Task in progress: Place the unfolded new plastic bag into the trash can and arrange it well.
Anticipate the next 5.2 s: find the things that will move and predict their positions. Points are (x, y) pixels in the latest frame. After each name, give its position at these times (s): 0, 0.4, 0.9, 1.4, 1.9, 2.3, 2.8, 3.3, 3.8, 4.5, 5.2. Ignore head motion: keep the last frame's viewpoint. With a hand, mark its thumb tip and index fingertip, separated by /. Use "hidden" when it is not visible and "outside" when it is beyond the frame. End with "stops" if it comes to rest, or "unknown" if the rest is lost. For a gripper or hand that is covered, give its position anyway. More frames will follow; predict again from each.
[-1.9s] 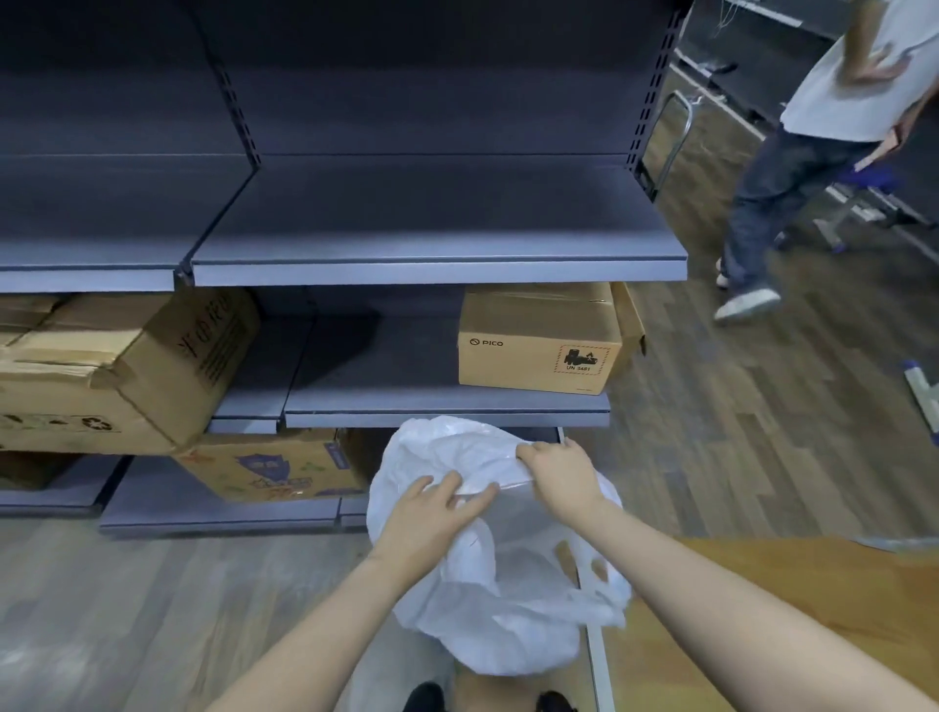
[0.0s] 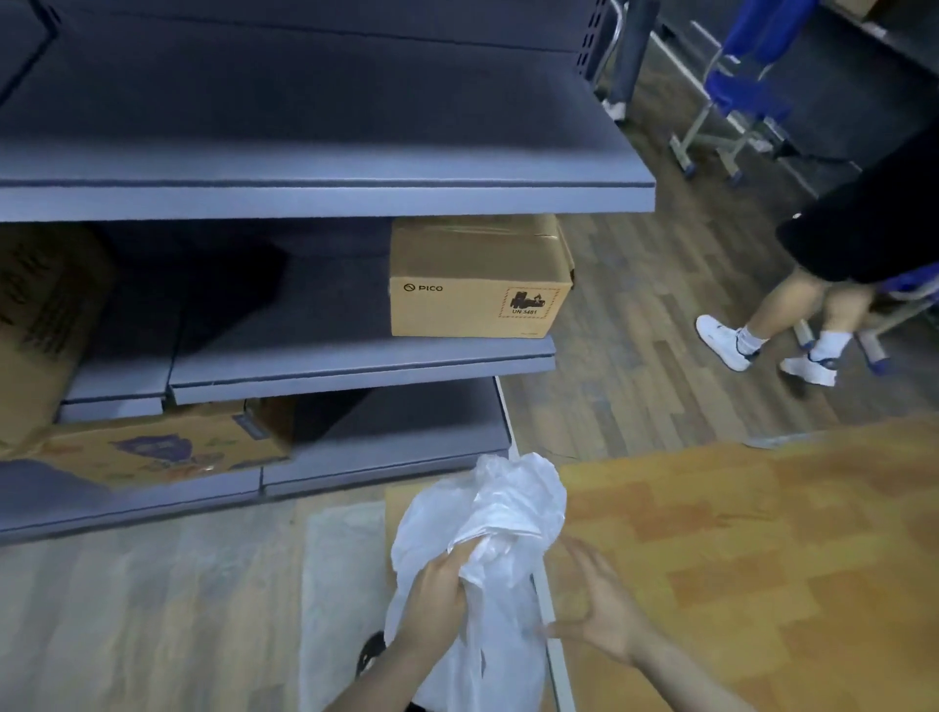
white plastic bag: (484, 573) (491, 549) (441, 578) (438, 576) (449, 569) (428, 580) (434, 595) (429, 600) (431, 597) (443, 588) (439, 586)
left hand: (454, 572)/(485, 531) (452, 631)/(469, 549) (406, 574)/(414, 573) (428, 565)/(444, 567) (440, 562)/(453, 554) (433, 575)/(435, 568) (433, 599)/(439, 595) (450, 591)/(450, 581) (422, 641)/(427, 584) (420, 583)/(418, 520) (436, 563)/(418, 533)
right hand: (532, 634)/(559, 532) (625, 573)/(615, 494) (457, 582)/(444, 533) (456, 570)/(439, 535) (492, 533)/(486, 509) (446, 572)/(438, 549) (461, 585)/(456, 548) (465, 601)/(451, 586) (464, 572)/(458, 566) (513, 557)/(502, 562) (464, 617)/(440, 606)

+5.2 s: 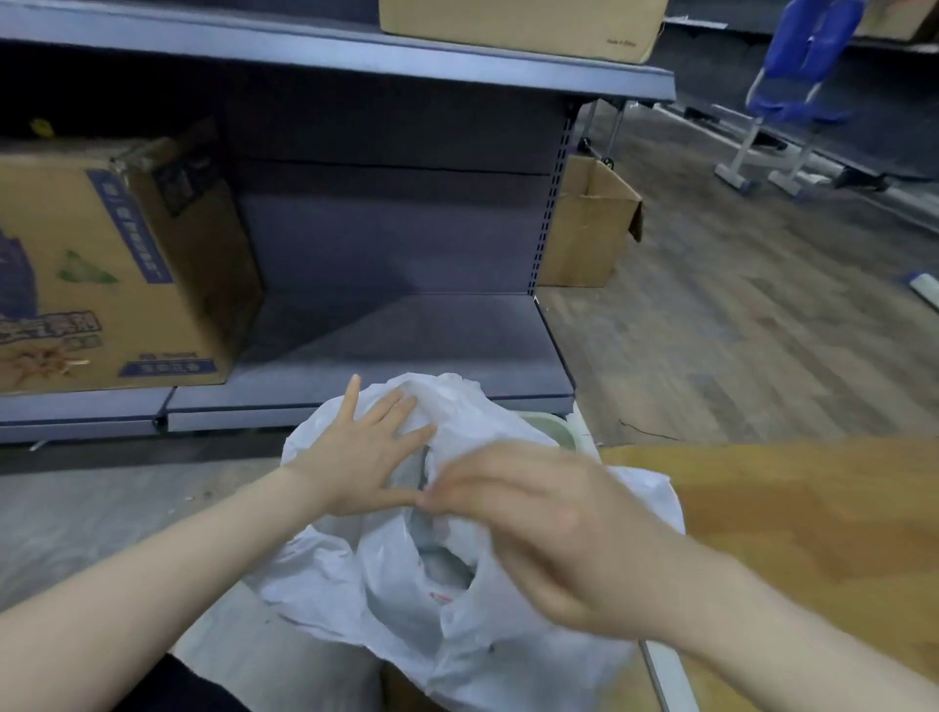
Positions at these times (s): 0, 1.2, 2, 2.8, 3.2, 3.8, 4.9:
white plastic bag: (448, 551) (497, 535) (482, 524) (498, 563) (477, 528) (452, 529) (503, 500)
left hand: (442, 476)/(410, 448) (520, 571)/(561, 525) (516, 576)/(515, 542) (483, 550)/(491, 530) (470, 458)/(498, 398) (445, 438)/(462, 391) (408, 617)/(371, 566)
right hand: (513, 515)/(439, 492) (572, 496)/(578, 401) (579, 502)/(567, 435) (675, 503)/(621, 525) (590, 645)/(579, 478) (569, 612)/(577, 480) (419, 571)/(458, 524)

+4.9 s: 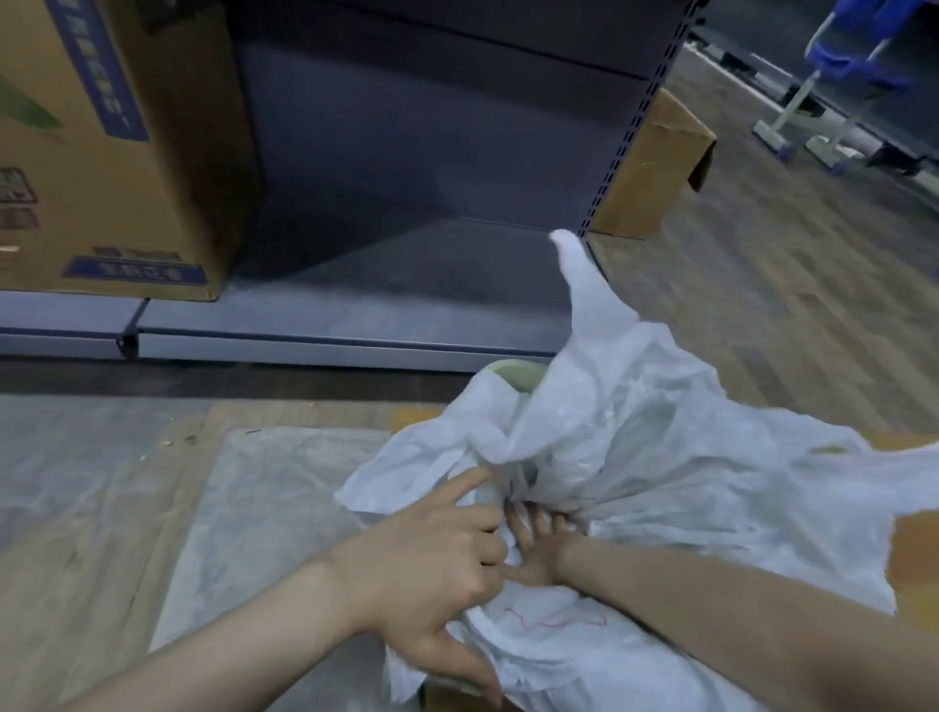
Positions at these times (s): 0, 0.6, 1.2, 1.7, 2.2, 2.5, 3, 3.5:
white plastic bag: (602, 492) (611, 496) (612, 538) (603, 520) (605, 528) (566, 510) (584, 521) (598, 530)
left hand: (508, 657)/(453, 580) (518, 648)/(458, 575) (549, 652)/(493, 577) (576, 685)/(552, 636) (576, 436)/(556, 368) (527, 432)/(540, 341) (558, 416)/(512, 348) (536, 617)/(465, 603)

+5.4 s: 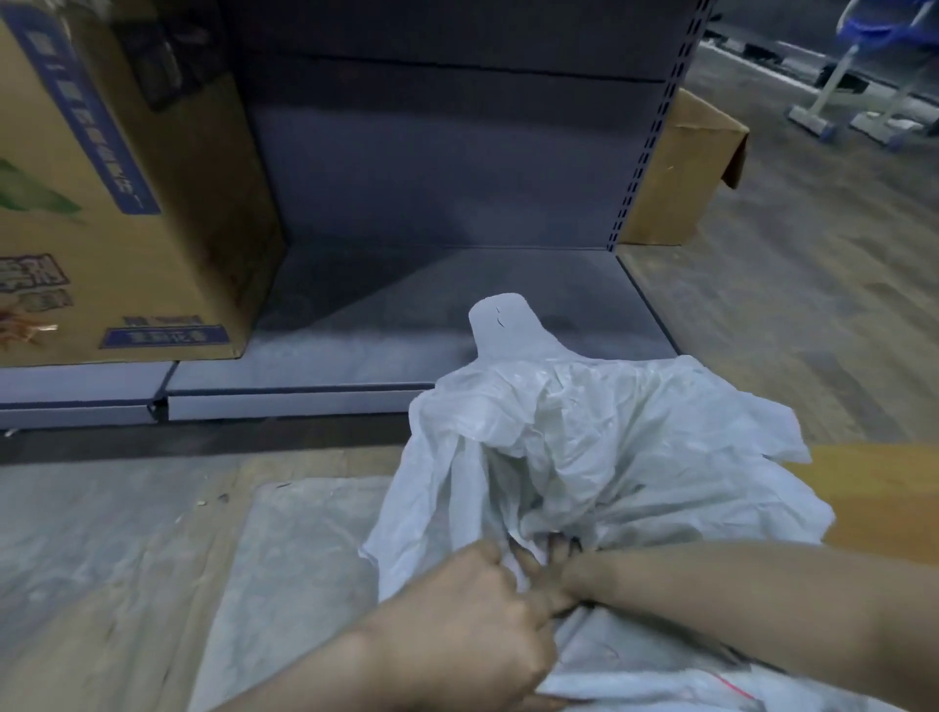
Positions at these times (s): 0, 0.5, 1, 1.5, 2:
white plastic bag: hidden hidden (616, 555) (634, 562) (644, 568)

